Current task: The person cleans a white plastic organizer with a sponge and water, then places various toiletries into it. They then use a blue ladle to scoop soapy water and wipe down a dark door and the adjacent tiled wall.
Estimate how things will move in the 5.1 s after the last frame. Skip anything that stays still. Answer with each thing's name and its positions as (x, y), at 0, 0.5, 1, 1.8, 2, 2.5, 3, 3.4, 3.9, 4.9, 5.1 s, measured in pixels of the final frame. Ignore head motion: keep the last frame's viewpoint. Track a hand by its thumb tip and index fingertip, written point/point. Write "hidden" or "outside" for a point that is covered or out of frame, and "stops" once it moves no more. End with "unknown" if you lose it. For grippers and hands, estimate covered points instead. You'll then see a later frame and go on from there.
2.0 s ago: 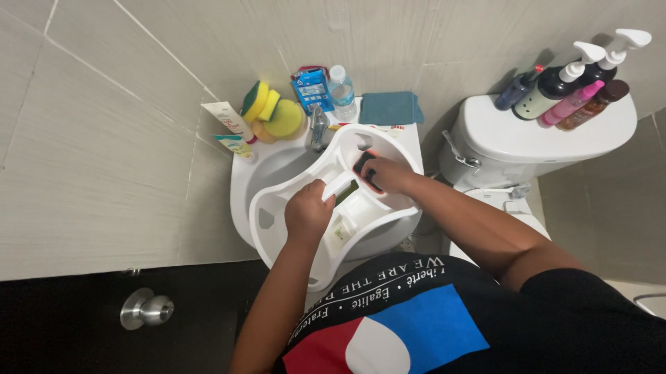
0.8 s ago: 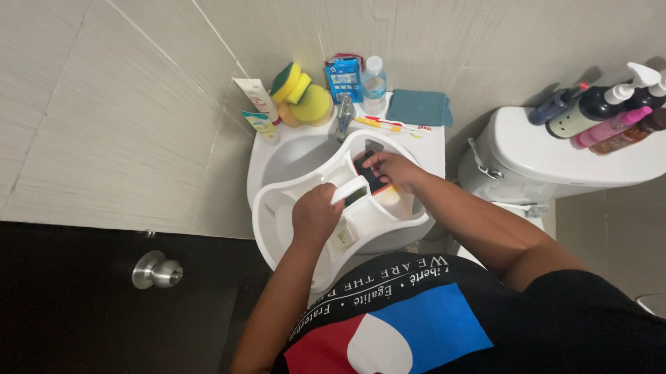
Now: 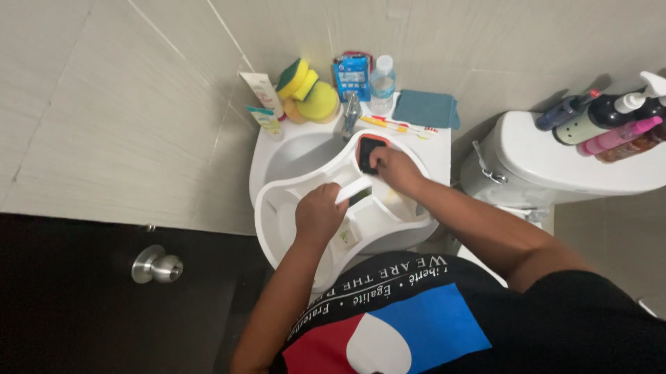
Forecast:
white plastic organizer caddy: (343, 206) (341, 204) (342, 199) (341, 198) (340, 200) (345, 193) (342, 194) (337, 194) (334, 196) (344, 194) (343, 193)
yellow and green rectangular sponge: (291, 78) (291, 78) (291, 78) (290, 59) (326, 91) (382, 172) (376, 170) (382, 173) stops
yellow and green rectangular sponge: (306, 84) (306, 84) (306, 84) (306, 84) (306, 84) (306, 84) (306, 84) (306, 84) (297, 65) (380, 160) (380, 163)
left hand: (345, 198)/(336, 196) (340, 196)/(333, 196) (345, 194)/(334, 185) (346, 192)/(336, 182) (343, 191)/(332, 181) (344, 182)/(338, 180) (340, 182)/(335, 183) (345, 185)/(331, 180) (337, 191)/(327, 181) (341, 184)/(335, 184) (338, 181)/(333, 186)
right hand: (378, 167)/(371, 163) (383, 163)/(375, 165) (315, 102)/(314, 104) (303, 62)/(305, 57) (340, 86)/(345, 85) (393, 160)/(397, 161) (384, 148)/(383, 151) (334, 119)/(333, 119) (301, 82)/(294, 70) (393, 156)/(390, 152) (396, 163)/(393, 160)

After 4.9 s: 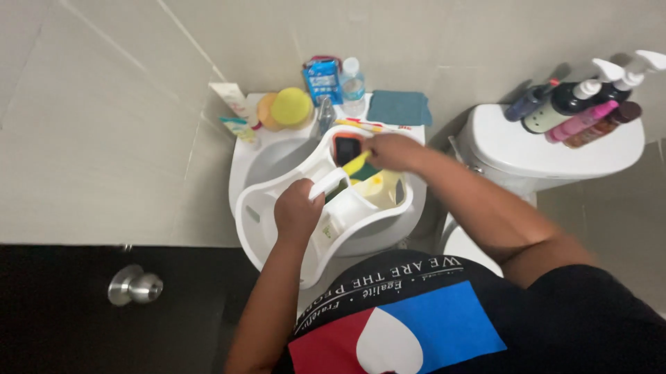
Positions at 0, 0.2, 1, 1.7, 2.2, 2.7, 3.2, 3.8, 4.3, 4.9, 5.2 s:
round yellow sponge: (291, 106) (291, 106) (291, 106) (291, 106) (282, 95) (361, 157) (365, 177) (369, 182) (365, 173) (368, 177) (368, 177)
right hand: (368, 158)/(365, 154) (372, 165)/(369, 162) (358, 156)/(363, 161) (309, 143)/(313, 139) (280, 105)/(280, 106) (376, 149)/(377, 140) (376, 177)/(374, 171) (374, 174)/(375, 163) (382, 194)/(380, 190) (284, 133)/(294, 132) (284, 111)/(285, 109)

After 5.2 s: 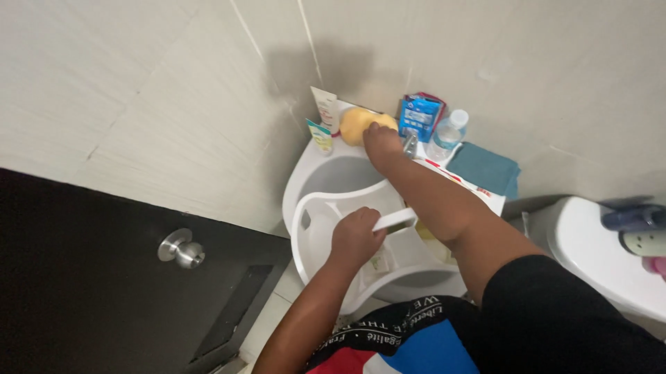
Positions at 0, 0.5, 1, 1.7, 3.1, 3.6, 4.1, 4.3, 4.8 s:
white plastic organizer caddy: (378, 234) (384, 232) (398, 232) (395, 234) (397, 236) (397, 235) (395, 233) (393, 233) (390, 236)
large peach sponge: (363, 125) (380, 134) (490, 230) (493, 225) (474, 243) (484, 235) stops
left hand: (386, 225)/(376, 220) (386, 221)/(380, 216) (392, 220)/(388, 221) stops
right hand: (372, 139)/(373, 137) (394, 127)/(390, 129) (502, 209)/(504, 212) (438, 222)/(442, 226) (470, 239)/(462, 228) (416, 254)/(402, 249) (421, 239)/(407, 228) (427, 223)/(418, 228) (340, 151)/(336, 138)

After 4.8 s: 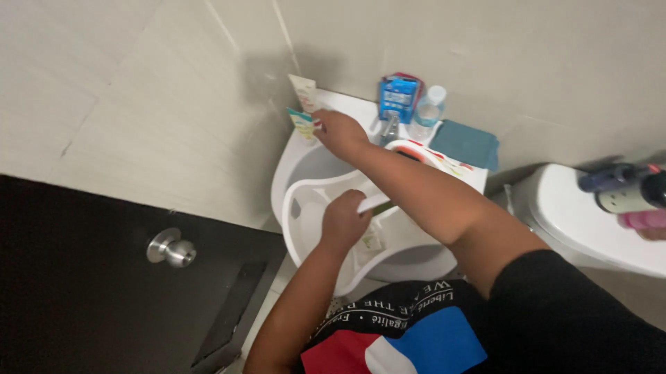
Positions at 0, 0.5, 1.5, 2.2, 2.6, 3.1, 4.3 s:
white plastic organizer caddy: (367, 213) (365, 214) (378, 203) (378, 206) (371, 203) (382, 202) (375, 198)
small teal and yellow tube: (302, 124) (306, 134) (316, 189) (316, 193) (302, 188) (311, 186) (293, 208)
white tube with pink cap: (305, 92) (305, 92) (305, 92) (305, 92) (308, 84) (311, 94) (300, 218)
left hand: (369, 206)/(364, 201) (368, 206)/(362, 200) (309, 216)/(295, 196) (308, 221)/(313, 189) (298, 221)/(304, 193) (303, 218)/(315, 190) (302, 218)/(291, 198)
right hand: (316, 130)/(311, 116) (306, 122)/(311, 119) (330, 177)/(330, 174) (319, 126)/(315, 122) (309, 82)/(316, 60) (319, 78)/(322, 75) (350, 174)/(348, 164)

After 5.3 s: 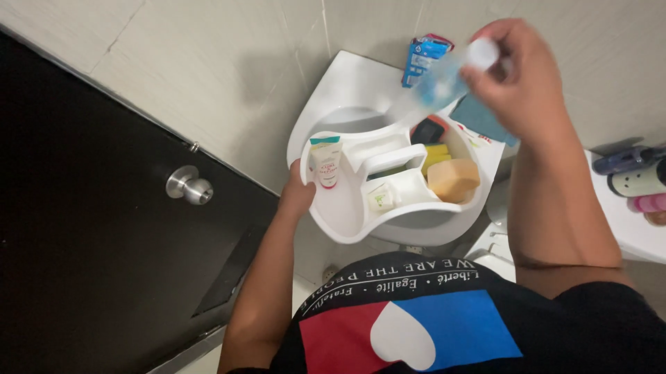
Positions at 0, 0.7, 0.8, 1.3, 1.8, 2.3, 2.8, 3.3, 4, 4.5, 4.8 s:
white plastic organizer caddy: (388, 173) (388, 175) (385, 177) (372, 192) (394, 183) (438, 184) (474, 175) (492, 173) (471, 177) stops
clear water bottle: (439, 86) (329, 188) (326, 191) (429, 168) stops
pink spray bottle: (647, 204) (647, 204) (647, 204) (647, 204) (647, 204) (647, 204) (647, 204) (647, 204) outside outside (660, 171)
left hand: (309, 185)/(305, 162) (311, 182)/(302, 161) (305, 190)/(297, 163) (291, 197)/(288, 171) (329, 156)/(321, 140) (375, 148)/(369, 135) (414, 171)/(410, 155) (455, 216)/(460, 196) (437, 217)/(443, 203) (435, 221)/(438, 207) (444, 226)/(443, 212)
right hand: (467, 71)/(481, 43) (336, 194)/(329, 172) (333, 198)/(325, 174) (391, 189)/(389, 169) (422, 177)/(422, 163) (462, 185)/(465, 172) (491, 180)/(498, 171) (510, 176)/(523, 155) (658, 181)/outside (661, 180)/outside (657, 178)/outside

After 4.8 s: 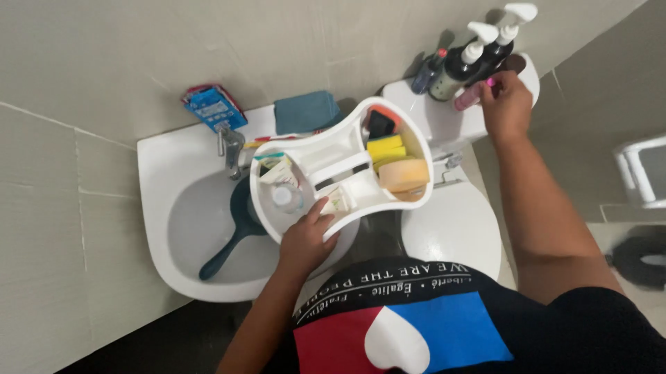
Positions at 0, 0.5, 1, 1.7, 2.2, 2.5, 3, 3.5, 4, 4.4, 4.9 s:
white plastic organizer caddy: (341, 173) (338, 182) (337, 179) (340, 175) (315, 185) (329, 182) (336, 174) (336, 174) (330, 175) (313, 181) (308, 184)
pink spray bottle: (471, 96) (305, 147) (298, 150) (305, 152) (289, 158) stops
brown bottle with dark cap: (512, 65) (512, 65) (512, 65) (512, 65) (512, 65) (512, 65) (499, 82) (501, 106) (447, 112) (305, 144) (304, 151)
left hand: (339, 231)/(332, 217) (341, 240)/(332, 227) (342, 238)/(333, 227) (341, 233)/(331, 221) (334, 227)/(325, 205) (344, 190)/(333, 168) (340, 179)/(336, 160) (332, 179)/(332, 162) (327, 190)/(328, 167) (321, 195)/(323, 174) (319, 199)/(325, 174)
right hand: (481, 86)/(492, 81) (330, 135)/(334, 124) (313, 139)/(315, 130) (310, 150)/(304, 131) (296, 168)/(288, 141) (337, 146)/(326, 135) (496, 79)/(536, 63) (495, 103)/(517, 93) (433, 117)/(460, 98) (299, 156)/(306, 125) (308, 161)/(305, 136)

